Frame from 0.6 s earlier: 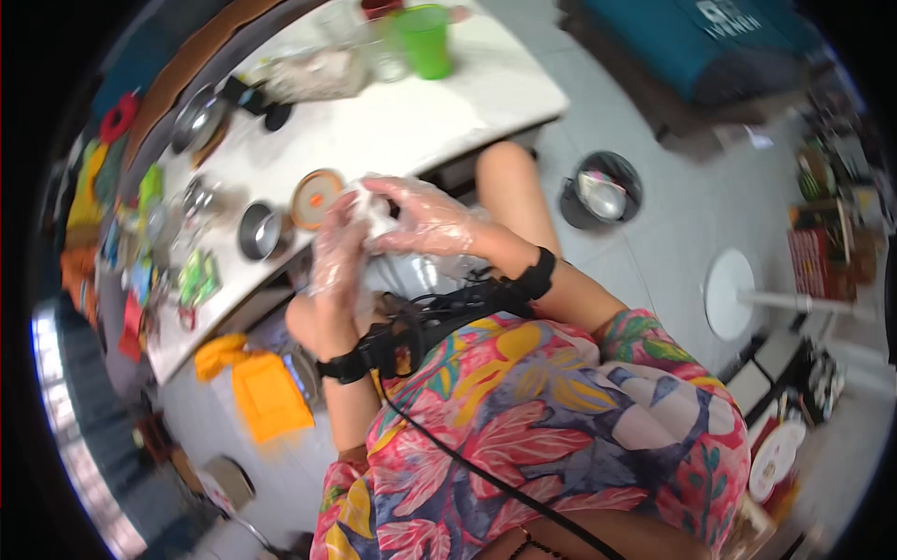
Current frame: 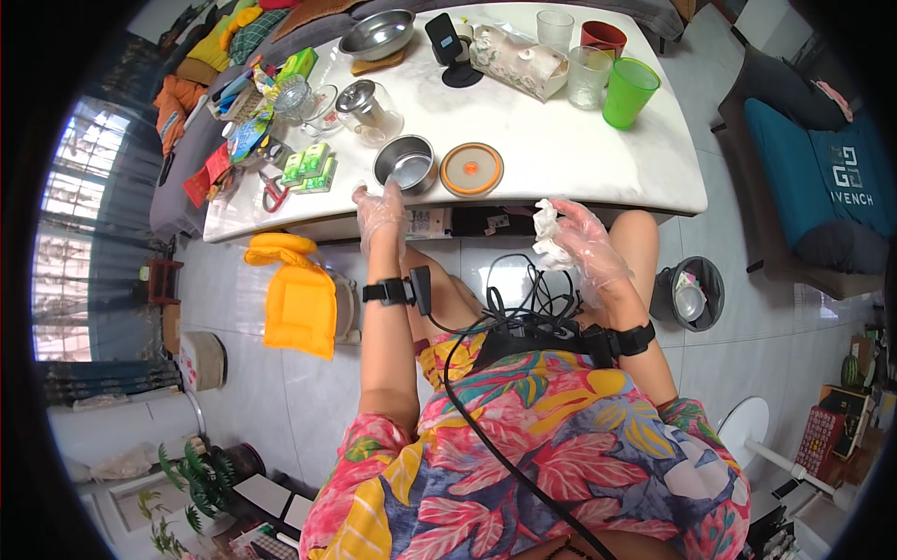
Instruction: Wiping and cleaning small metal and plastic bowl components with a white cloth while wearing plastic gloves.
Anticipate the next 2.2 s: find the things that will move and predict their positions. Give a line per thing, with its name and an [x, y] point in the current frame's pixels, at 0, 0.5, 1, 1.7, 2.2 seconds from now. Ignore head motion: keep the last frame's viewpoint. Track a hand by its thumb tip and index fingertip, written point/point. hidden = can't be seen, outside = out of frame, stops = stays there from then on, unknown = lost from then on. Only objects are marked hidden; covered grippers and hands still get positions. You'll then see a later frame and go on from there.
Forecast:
small stainless steel bowl: [405, 165] [430, 142] [526, 121] [516, 141] [530, 175]
crumpled white cloth: [549, 235] [576, 214] [586, 149] [582, 170] [564, 125]
left hand: [388, 185]/[365, 192] [406, 159]/[401, 170] [487, 139]/[469, 141] [501, 183]/[470, 108] [500, 197]/[507, 126]
right hand: [551, 234]/[549, 204] [585, 212]/[580, 180] [582, 127]/[592, 112] [586, 149]/[584, 142] [574, 135]/[578, 124]

